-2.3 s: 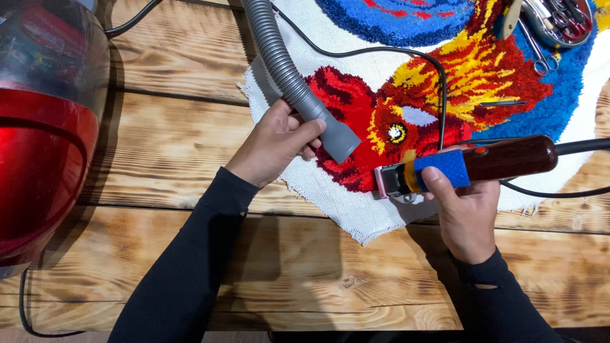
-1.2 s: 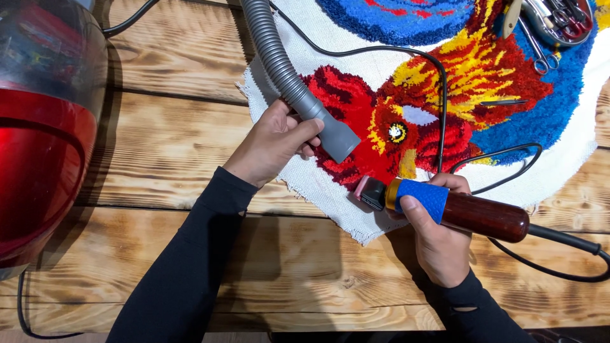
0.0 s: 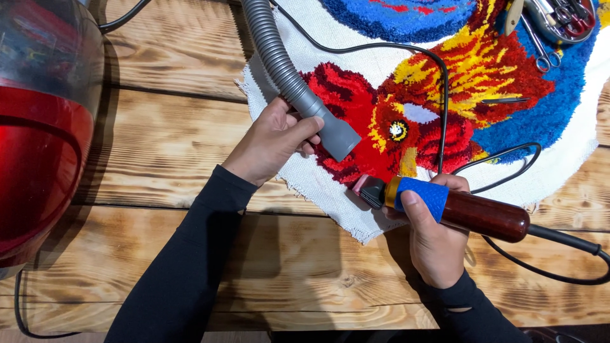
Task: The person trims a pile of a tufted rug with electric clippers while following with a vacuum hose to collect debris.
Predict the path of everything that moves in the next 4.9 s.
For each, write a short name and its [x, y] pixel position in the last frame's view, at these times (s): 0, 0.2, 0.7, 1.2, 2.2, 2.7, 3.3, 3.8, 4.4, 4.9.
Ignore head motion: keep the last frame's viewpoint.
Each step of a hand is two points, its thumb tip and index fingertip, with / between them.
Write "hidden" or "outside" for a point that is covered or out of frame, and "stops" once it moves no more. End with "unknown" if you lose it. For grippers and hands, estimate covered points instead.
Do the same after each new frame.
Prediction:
electric clippers with brown handle and blue grip: [444, 206] [440, 204] [435, 203] [438, 202] [446, 185] [437, 179] [440, 170] [431, 159] [427, 148] [414, 143]
right hand: [410, 196]/[434, 184] [407, 194]/[431, 182] [400, 194]/[426, 179] [401, 196]/[429, 180] [405, 189]/[426, 167] [397, 187]/[418, 164] [397, 185]/[417, 154] [390, 184]/[405, 146] [388, 182]/[397, 143] [377, 180]/[381, 145]

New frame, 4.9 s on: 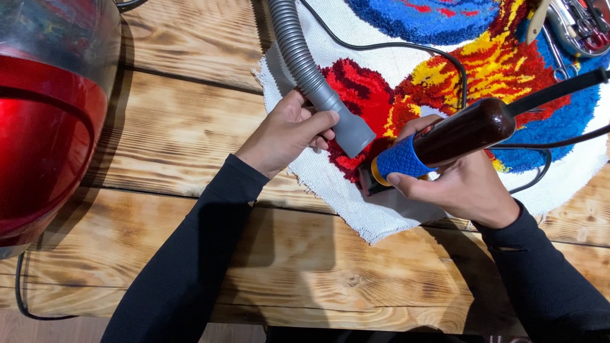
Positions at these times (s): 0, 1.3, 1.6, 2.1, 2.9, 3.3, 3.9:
electric clippers with brown handle and blue grip: [435, 147] [508, 149] [511, 174] [478, 167] [453, 168] [459, 170] [443, 185]
left hand: [334, 115]/[327, 99] [335, 124]/[332, 107] [339, 132]/[335, 117] [335, 124]/[331, 110] [322, 111]/[320, 101] stops
right hand: [394, 182]/[400, 147] [461, 166]/[483, 134] [465, 181]/[493, 149] [431, 186]/[450, 148] [408, 188]/[425, 149] [411, 187]/[432, 151] [396, 200]/[420, 161]

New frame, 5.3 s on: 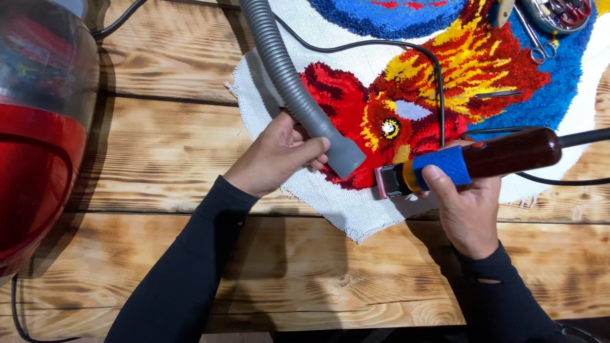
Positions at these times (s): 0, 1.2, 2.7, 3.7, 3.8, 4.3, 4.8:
electric clippers with brown handle and blue grip: [467, 164] [432, 153] [448, 222] [431, 232] [429, 231] [434, 229] [433, 227]
grey ribbed vacuum hose with flat nozzle: [293, 91] [285, 87] [285, 86] [285, 91] [284, 91] [281, 90] [279, 91]
left hand: [327, 143]/[321, 128] [317, 131]/[313, 118] [318, 132]/[313, 117] [319, 139]/[312, 124] [320, 139]/[313, 126] [318, 138]/[311, 122] [314, 136]/[307, 121]
right hand: [429, 169]/[442, 153] [387, 169]/[403, 160] [419, 233]/[434, 196] [411, 246]/[422, 211] [410, 246]/[418, 210] [413, 246]/[427, 211] [417, 240]/[421, 209]

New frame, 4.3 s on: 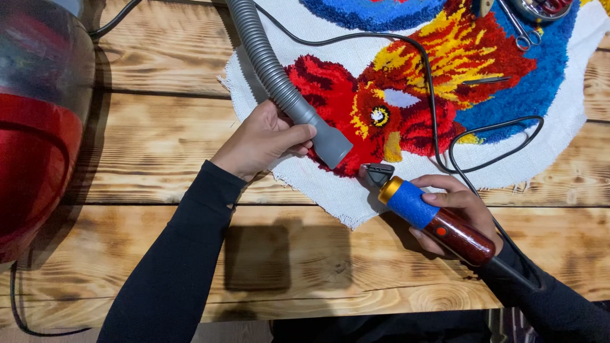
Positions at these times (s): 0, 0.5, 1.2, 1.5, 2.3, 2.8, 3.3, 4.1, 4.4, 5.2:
electric clippers with brown handle and blue grip: [431, 216] [430, 215] [422, 212] [425, 216] [413, 215] [402, 220] [412, 224] [395, 223] [390, 222] [395, 223]
left hand: [314, 129]/[307, 115] [309, 128]/[302, 114] [308, 128]/[299, 111] [308, 128]/[300, 112] [307, 127]/[299, 111] [302, 123]/[296, 112] [306, 123]/[297, 106] stops
right hand: [411, 234]/[423, 198] [415, 230]/[417, 198] [416, 194]/[402, 184] [421, 198]/[405, 189] [414, 200]/[403, 192] [403, 206]/[393, 191] [416, 208]/[402, 196] [376, 232]/[403, 205] [374, 231]/[399, 203] [380, 231]/[408, 204]

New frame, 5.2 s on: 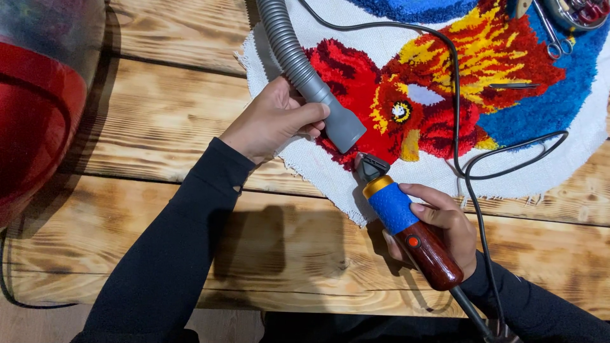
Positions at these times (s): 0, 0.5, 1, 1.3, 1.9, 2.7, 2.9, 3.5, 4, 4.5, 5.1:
electric clippers with brown handle and blue grip: [407, 224] [407, 221] [409, 215] [413, 238] [418, 229] [405, 225] [401, 224] [456, 209] [445, 205] [439, 206] [441, 210]
left hand: [327, 110]/[319, 92] [326, 109]/[318, 93] [323, 107]/[316, 91] [323, 108]/[316, 90] [327, 114]/[320, 92] [326, 115]/[320, 92] [327, 114]/[322, 92] [333, 125]/[327, 105] [327, 114]/[319, 96] [329, 118]/[321, 101] [329, 118]/[325, 104]
right hand: [389, 231]/[423, 206] [415, 204]/[393, 187] [415, 198]/[397, 182] [420, 221]/[394, 203] [428, 212]/[406, 197] [387, 233]/[418, 207] [411, 216]/[399, 200] [436, 226]/[468, 193] [425, 224]/[454, 191] [419, 225]/[450, 191] [420, 228]/[453, 196]

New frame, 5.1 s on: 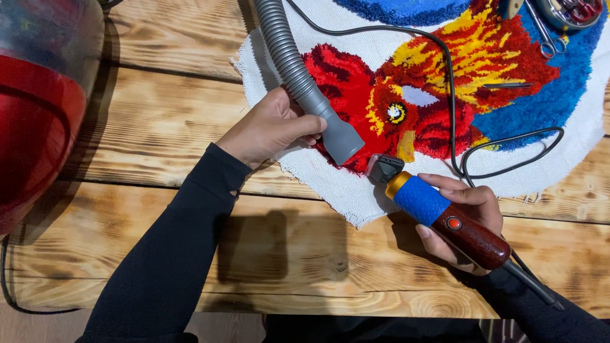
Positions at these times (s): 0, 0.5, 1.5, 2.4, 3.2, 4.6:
electric clippers with brown handle and blue grip: [438, 212] [431, 211] [430, 209] [428, 208] [413, 213] [448, 165]
right hand: [418, 230]/[451, 197] [411, 229]/[441, 195] [409, 229]/[441, 195] [407, 228]/[441, 196] [391, 230]/[425, 195] [433, 180]/[441, 147]

